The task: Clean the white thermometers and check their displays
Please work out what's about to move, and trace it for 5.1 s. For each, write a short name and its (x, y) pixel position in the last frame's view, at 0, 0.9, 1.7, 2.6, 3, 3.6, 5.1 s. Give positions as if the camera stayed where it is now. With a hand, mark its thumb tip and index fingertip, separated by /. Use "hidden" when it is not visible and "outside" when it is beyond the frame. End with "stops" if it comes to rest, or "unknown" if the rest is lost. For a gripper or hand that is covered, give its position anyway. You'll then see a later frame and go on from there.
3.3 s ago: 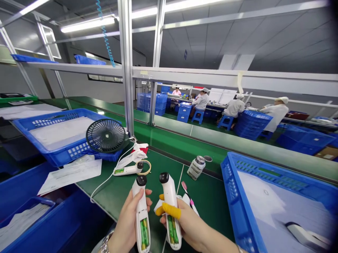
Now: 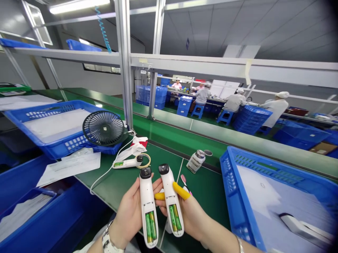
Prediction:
white infrared thermometer: (148, 207) (146, 207) (147, 207) (143, 207) (140, 207) (145, 205) (149, 206)
left hand: (143, 176)/(154, 174) (142, 177)/(153, 170) (141, 175)/(154, 170) (142, 178)/(154, 183) (136, 176)/(148, 182) (142, 180)/(147, 176) (142, 177)/(146, 171)
right hand: (172, 182)/(159, 190) (173, 182)/(159, 188) (175, 181)/(160, 187) (175, 184)/(164, 187) (167, 194)/(164, 185) (164, 198)/(163, 187) (170, 186)/(159, 191)

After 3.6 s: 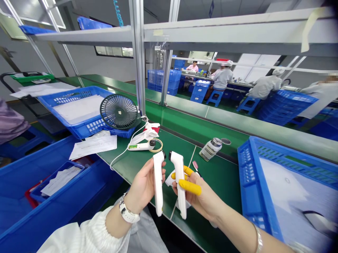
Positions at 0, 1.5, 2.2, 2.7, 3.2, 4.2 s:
white infrared thermometer: (158, 183) (162, 185) (162, 187) (166, 192) (158, 186) (158, 189)
white infrared thermometer: (180, 184) (184, 187) (184, 188) (184, 198) (185, 203) (176, 189)
left hand: (156, 161)/(160, 159) (156, 159)/(160, 154) (156, 161)/(162, 162) (161, 162)/(168, 165) (154, 160)/(162, 162) (161, 164)/(160, 161)
right hand: (178, 180)/(176, 170) (183, 170)/(172, 173) (182, 170)/(175, 183) (175, 209)/(167, 191) (185, 205)/(172, 204) (172, 183)/(171, 173)

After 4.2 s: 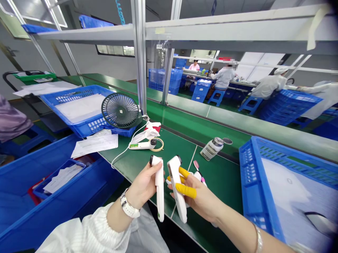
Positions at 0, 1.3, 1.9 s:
white infrared thermometer: (160, 188) (168, 165) (170, 167)
white infrared thermometer: (177, 188) (198, 185) (200, 181)
left hand: (162, 163)/(161, 160) (160, 158)/(150, 151) (162, 161)/(155, 155)
right hand: (173, 182)/(172, 172) (193, 174)/(188, 164) (189, 176)/(190, 160)

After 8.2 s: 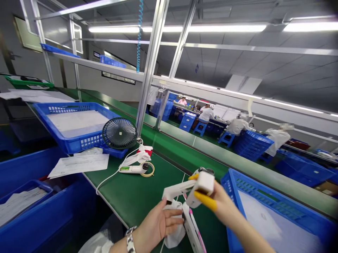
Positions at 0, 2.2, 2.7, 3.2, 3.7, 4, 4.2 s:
white infrared thermometer: (180, 189) hidden hidden (155, 202) (151, 218) (157, 217) (158, 218)
white infrared thermometer: (201, 188) hidden hidden hidden (165, 215) (170, 212) (172, 214)

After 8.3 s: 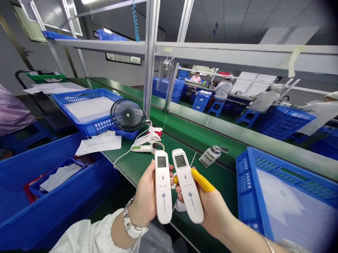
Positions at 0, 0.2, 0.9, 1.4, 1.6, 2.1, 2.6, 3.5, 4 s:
white infrared thermometer: (163, 186) (160, 190) (161, 189) (159, 187) (159, 188) (163, 187) (165, 188) (156, 188) (161, 191)
white infrared thermometer: (187, 186) (185, 187) (184, 189) (183, 187) (183, 188) (174, 185) (174, 187) (164, 190) (170, 197)
left hand: (158, 161)/(172, 168) (169, 175)/(168, 171) (152, 162)/(171, 173) (154, 163)/(169, 170) (153, 163)/(169, 167) (163, 173)/(166, 167) (168, 177)/(169, 168) (170, 183)/(167, 176) (175, 197)/(170, 178)
right hand: (187, 171)/(179, 175) (187, 172)/(177, 175) (186, 173)/(177, 175) (186, 174)/(177, 174) (187, 175)/(177, 174) (176, 190)/(176, 167) (173, 195)/(171, 169) (190, 172)/(191, 173) (194, 176)/(197, 176)

